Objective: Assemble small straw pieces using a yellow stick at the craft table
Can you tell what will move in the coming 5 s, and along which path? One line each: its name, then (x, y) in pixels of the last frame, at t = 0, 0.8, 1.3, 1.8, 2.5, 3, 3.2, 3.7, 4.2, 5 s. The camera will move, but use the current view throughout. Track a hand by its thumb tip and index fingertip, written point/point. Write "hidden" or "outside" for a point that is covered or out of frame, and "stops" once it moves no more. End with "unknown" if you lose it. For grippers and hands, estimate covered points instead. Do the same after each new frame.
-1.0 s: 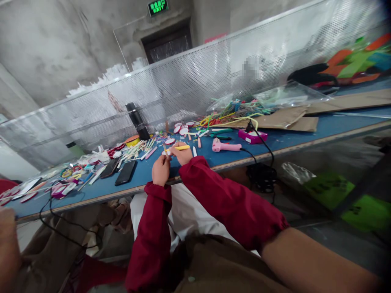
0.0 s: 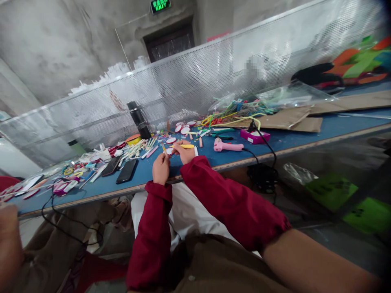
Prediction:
flat wooden craft stick with yellow piece: (164, 151) (168, 151) (172, 152) (172, 151) (168, 151) (166, 148) (168, 148) stops
left hand: (168, 154)/(170, 160) (171, 156)/(174, 159) (172, 156)/(173, 162) (173, 156)/(175, 164) (170, 156)/(172, 161) (170, 154)/(171, 162) (170, 156)/(172, 160) (123, 165)/(123, 159) (115, 166)/(112, 158) (136, 167)/(124, 159)
right hand: (174, 143)/(175, 145) (178, 142)/(180, 144) (170, 149)/(174, 145) (170, 151)/(174, 148) (186, 137)/(180, 142) (167, 151)/(171, 148) (168, 150)/(174, 146) stops

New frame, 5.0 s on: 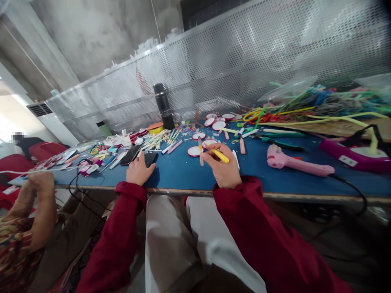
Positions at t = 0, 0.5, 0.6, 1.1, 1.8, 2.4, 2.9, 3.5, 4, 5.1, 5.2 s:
left hand: (154, 163)/(143, 151) (154, 161)/(145, 149) (155, 161)/(144, 149) (135, 158)/(132, 150) (136, 161)/(135, 153) (131, 158)/(127, 145) (123, 182)/(120, 167) (137, 193)/(137, 178) (139, 178)/(137, 165) (149, 168)/(143, 151) (146, 166)/(137, 149)

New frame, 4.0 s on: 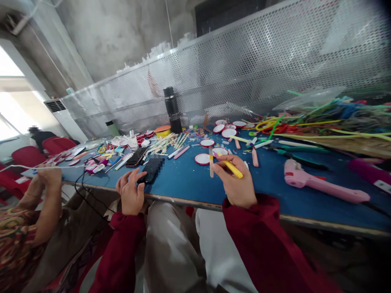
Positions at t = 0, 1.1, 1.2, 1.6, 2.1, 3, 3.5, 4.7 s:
yellow pen-like stick tool: (232, 167) (229, 165) (228, 166) (228, 166) (227, 165) (230, 155) (225, 158) (225, 156)
flat wooden craft stick with yellow piece: (211, 162) (209, 163) (208, 164) (208, 164) (209, 163) (201, 157) stops
left hand: (143, 184)/(142, 169) (154, 174)/(150, 155) (151, 171)/(144, 152) (146, 170)/(136, 152) (182, 174)/(181, 165) (209, 163)/(207, 162) (208, 161)/(206, 167) (203, 161)/(204, 166)
right hand: (211, 163)/(218, 159) (211, 163)/(217, 162) (211, 164)/(215, 163) (211, 165)/(215, 163) (210, 163)/(216, 161) (218, 150)/(220, 152) (214, 154)/(217, 158) (216, 153)/(218, 157)

